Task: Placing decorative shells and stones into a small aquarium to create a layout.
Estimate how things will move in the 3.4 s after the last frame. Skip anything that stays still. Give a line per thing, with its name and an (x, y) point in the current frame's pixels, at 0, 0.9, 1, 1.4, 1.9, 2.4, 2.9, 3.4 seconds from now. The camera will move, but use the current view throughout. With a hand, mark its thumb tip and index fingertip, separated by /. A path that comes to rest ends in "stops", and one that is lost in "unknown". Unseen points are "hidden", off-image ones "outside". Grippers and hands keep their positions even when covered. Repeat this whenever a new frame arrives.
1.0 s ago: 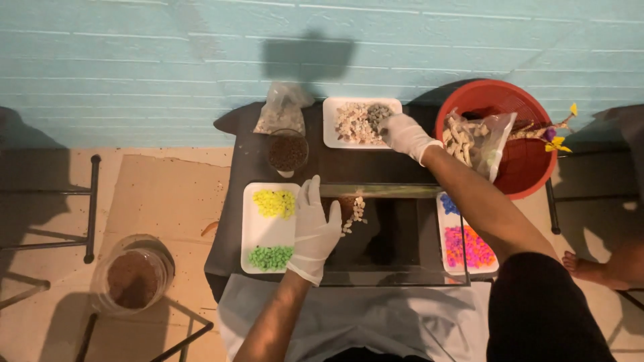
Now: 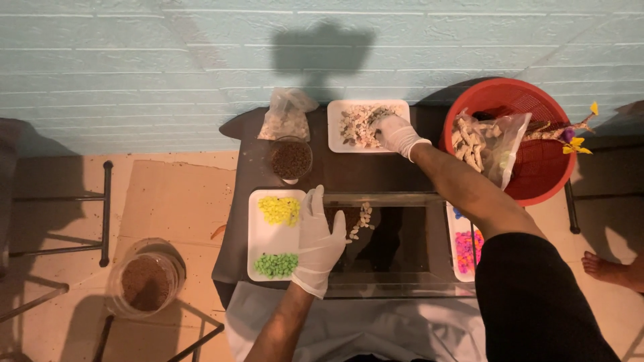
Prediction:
small white shell pieces: hidden (401, 167) (406, 199) (383, 228) (376, 222) stops
right hand: (375, 132)/(377, 130) (398, 173)/(401, 170) (402, 205)/(405, 205) (388, 234)/(382, 230) (381, 229)/(378, 221) (381, 225)/(383, 220) (380, 225)/(384, 223) (384, 221)/(385, 228)

